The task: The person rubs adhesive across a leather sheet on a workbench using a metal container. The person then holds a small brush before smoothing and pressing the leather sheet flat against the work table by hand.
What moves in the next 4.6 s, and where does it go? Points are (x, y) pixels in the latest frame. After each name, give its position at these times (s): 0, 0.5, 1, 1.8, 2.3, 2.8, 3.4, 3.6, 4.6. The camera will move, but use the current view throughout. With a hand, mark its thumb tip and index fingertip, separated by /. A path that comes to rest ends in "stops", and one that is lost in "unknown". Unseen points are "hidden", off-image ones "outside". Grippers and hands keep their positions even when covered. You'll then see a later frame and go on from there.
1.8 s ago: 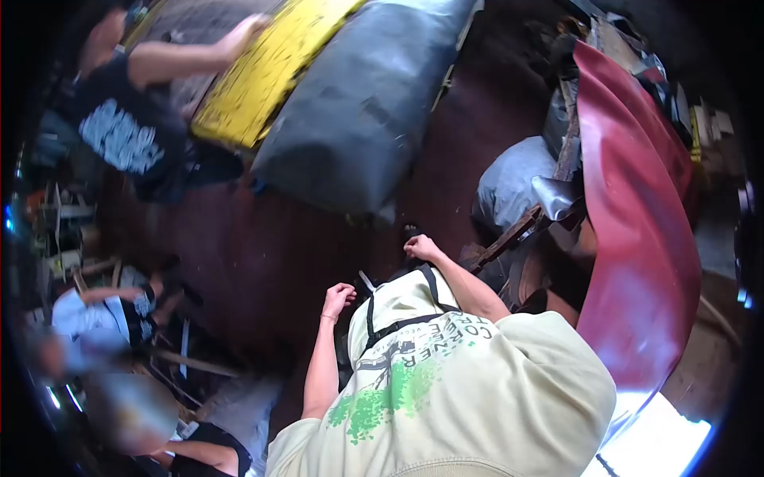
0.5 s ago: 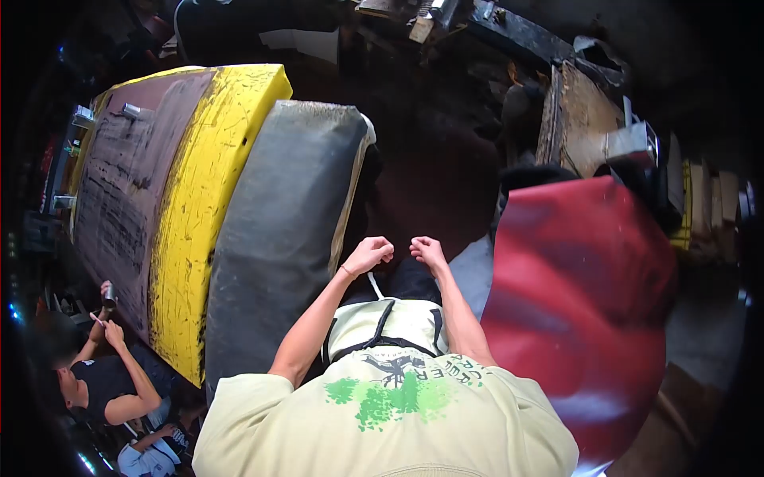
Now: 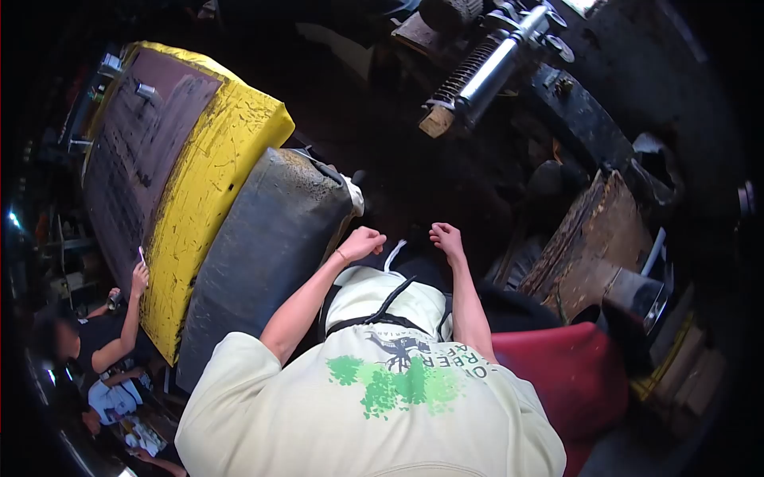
left hand: (384, 238)/(380, 249) (367, 149)/(364, 155) (342, 111)/(338, 120) (301, 43)/(302, 53) (233, 30)/(238, 32) (201, 56)/(205, 54) (220, 80)/(222, 77) (213, 79)/(219, 76) (166, 71)/(165, 75)
right hand: (435, 224)/(432, 224) (490, 69)/(509, 75) (470, 68)/(504, 64) (424, 10)/(441, 19) outside (150, 66)/(145, 69) (146, 90)/(135, 93) (145, 92)/(136, 94) (136, 80)/(129, 81)

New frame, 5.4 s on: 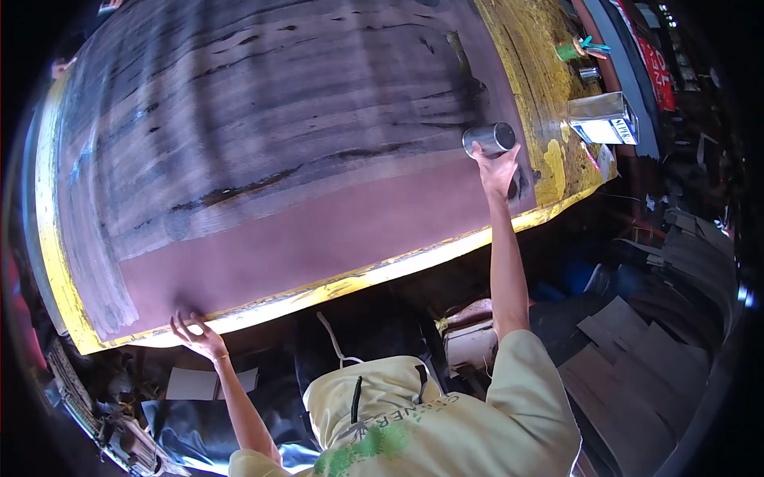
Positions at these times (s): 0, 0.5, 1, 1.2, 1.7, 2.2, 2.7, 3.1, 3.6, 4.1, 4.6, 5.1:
small cylindrical metal can: (488, 141) (502, 151) (470, 150) (404, 154) (250, 199) (146, 243) (109, 271) (107, 277) (144, 269) (253, 224) (404, 176) (499, 163)
left hand: (190, 314)/(177, 311) (210, 317)/(199, 321) (211, 317)/(199, 322) (211, 317)/(200, 322) (182, 318)/(186, 329) (181, 317)/(176, 324) (185, 315)/(180, 319) (184, 313)/(178, 319) (183, 314)/(176, 322) (181, 314)/(182, 322) (180, 315)/(185, 316) (179, 315)/(181, 315)
right hand: (475, 144)/(505, 141) (491, 154)/(521, 151) (453, 151)/(486, 158) (385, 162)/(427, 150) (230, 219)/(255, 190) (136, 266)/(138, 237) (108, 289)/(102, 266) (110, 294)/(103, 270) (146, 287)/(136, 260) (240, 241)/(246, 211) (388, 189)/(421, 162) (489, 167)/(519, 157)

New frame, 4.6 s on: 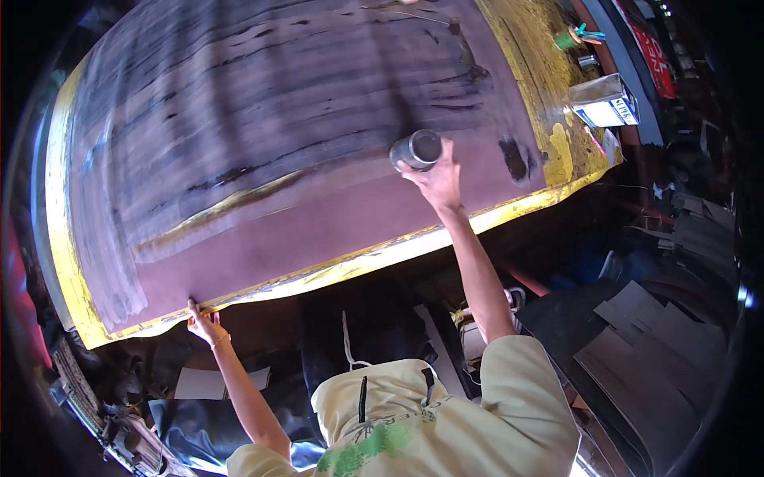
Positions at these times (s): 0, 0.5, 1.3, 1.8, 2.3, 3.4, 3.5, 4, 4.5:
small cylindrical metal can: (417, 151) (509, 140) (510, 146) (469, 164) (334, 198) (125, 281) (119, 283) (120, 295) (122, 300)
left hand: (190, 300)/(196, 303) (189, 300)/(192, 303) (189, 300)/(194, 301) (190, 300)/(194, 303) (190, 301)/(190, 304) (191, 304)/(184, 314) (193, 303)/(184, 313) (198, 303)/(187, 312) (146, 333)/(132, 339)
right hand: (402, 162)/(432, 135) (497, 144)/(525, 133) (497, 146)/(527, 142) (450, 168)/(485, 154) (320, 205)/(354, 177) (132, 288)/(125, 262) (126, 290)/(119, 267) (128, 303)/(119, 280) (141, 308)/(123, 272)

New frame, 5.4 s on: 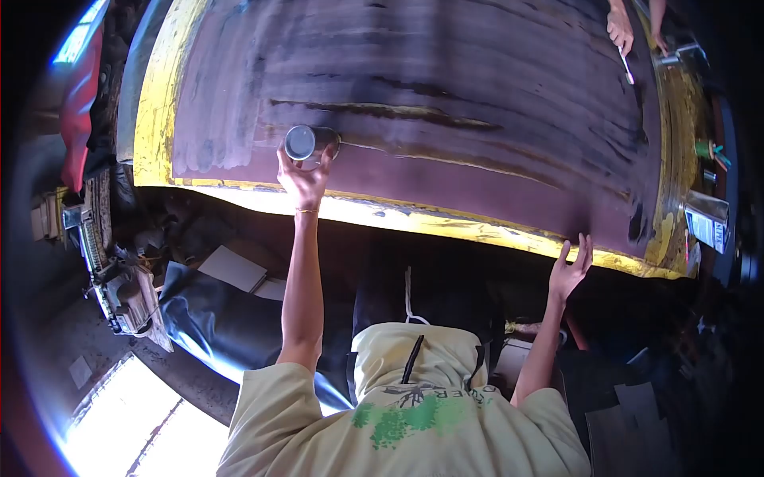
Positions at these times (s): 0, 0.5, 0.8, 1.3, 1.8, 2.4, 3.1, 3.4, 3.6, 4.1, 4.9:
small cylindrical metal can: (309, 144) (381, 150) (431, 159) (501, 175) (549, 189) (615, 215) (654, 237) (658, 240) (656, 239) (640, 233) (530, 193)
left hand: (332, 147)/(296, 137) (402, 152)/(361, 141) (450, 164)/(412, 148) (516, 181)/(482, 161) (559, 197)/(535, 174) (615, 222)/(610, 200) (650, 243)/(654, 224) (645, 263)/(655, 231) (567, 266)/(570, 254) (349, 246)/(335, 250) (276, 201)/(285, 200)
right hand: (570, 242)/(583, 235) (589, 249)/(598, 240) (605, 254)/(611, 246) (629, 273)/(634, 269) (658, 254)/(659, 257) (657, 253)/(658, 258) (656, 254)/(659, 258) (650, 254)/(668, 252) (642, 236)/(667, 237) (628, 231)/(654, 230) (517, 194)/(559, 186)

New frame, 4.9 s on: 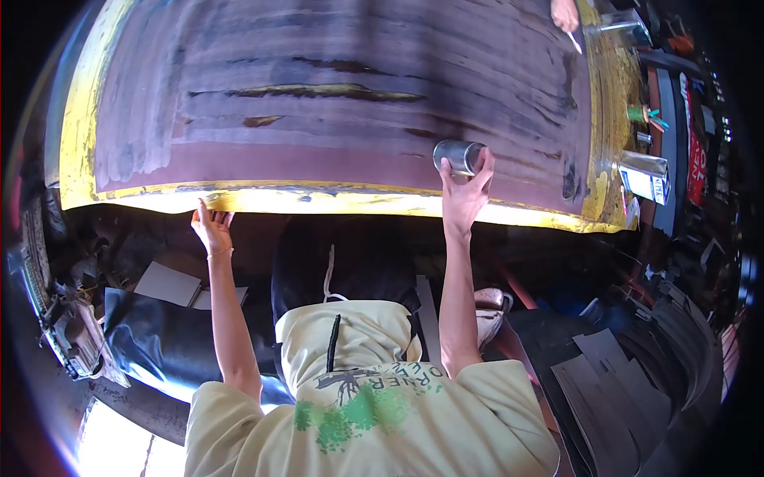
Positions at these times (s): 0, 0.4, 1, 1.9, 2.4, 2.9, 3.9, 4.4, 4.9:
small cylindrical metal can: (461, 157) (343, 144) (176, 154) (150, 154) (159, 151) (157, 151) (162, 113) (166, 79) (163, 147)
left hand: (199, 200)/(208, 198) (195, 200)/(197, 194) (167, 200)/(173, 195) (155, 178)/(131, 165) (175, 155)/(151, 145) (170, 151)/(149, 149) (181, 109)/(152, 116) (182, 83)/(158, 85) (175, 152)/(153, 147)
right hand: (447, 161)/(491, 149) (337, 149)/(374, 125) (181, 164)/(180, 133) (194, 170)/(221, 118) (357, 238)/(370, 220) (370, 240)/(379, 223) (357, 245)/(366, 227) (358, 252)/(368, 235) unknown

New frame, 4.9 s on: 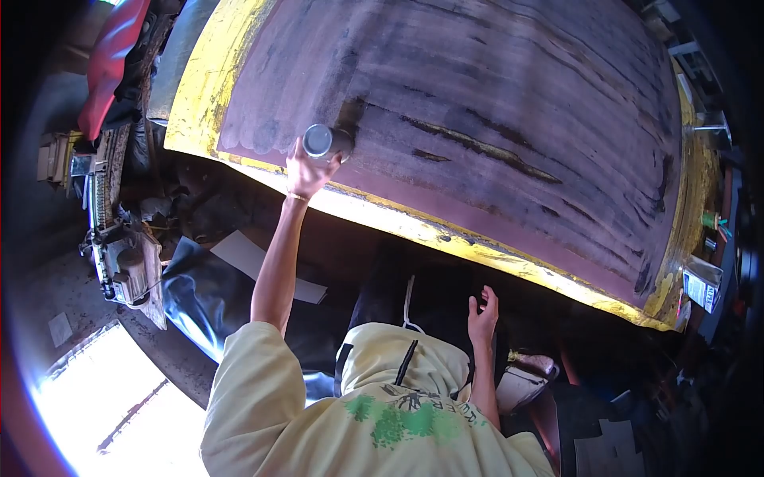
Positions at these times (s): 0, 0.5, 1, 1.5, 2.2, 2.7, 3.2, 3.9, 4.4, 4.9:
small cylindrical metal can: (326, 142) (321, 152) (401, 182) (496, 218) (603, 264) (642, 292) (649, 296) (650, 284) (666, 238) (666, 229)
left hand: (338, 152)/(315, 137) (337, 160)/(314, 148) (418, 192)/(395, 169) (505, 229)/(492, 203) (604, 273)/(607, 253) (640, 299)/(646, 283) (631, 312)/(648, 288) (520, 296)/(518, 285) (509, 264)/(495, 258) (513, 260)/(494, 252)

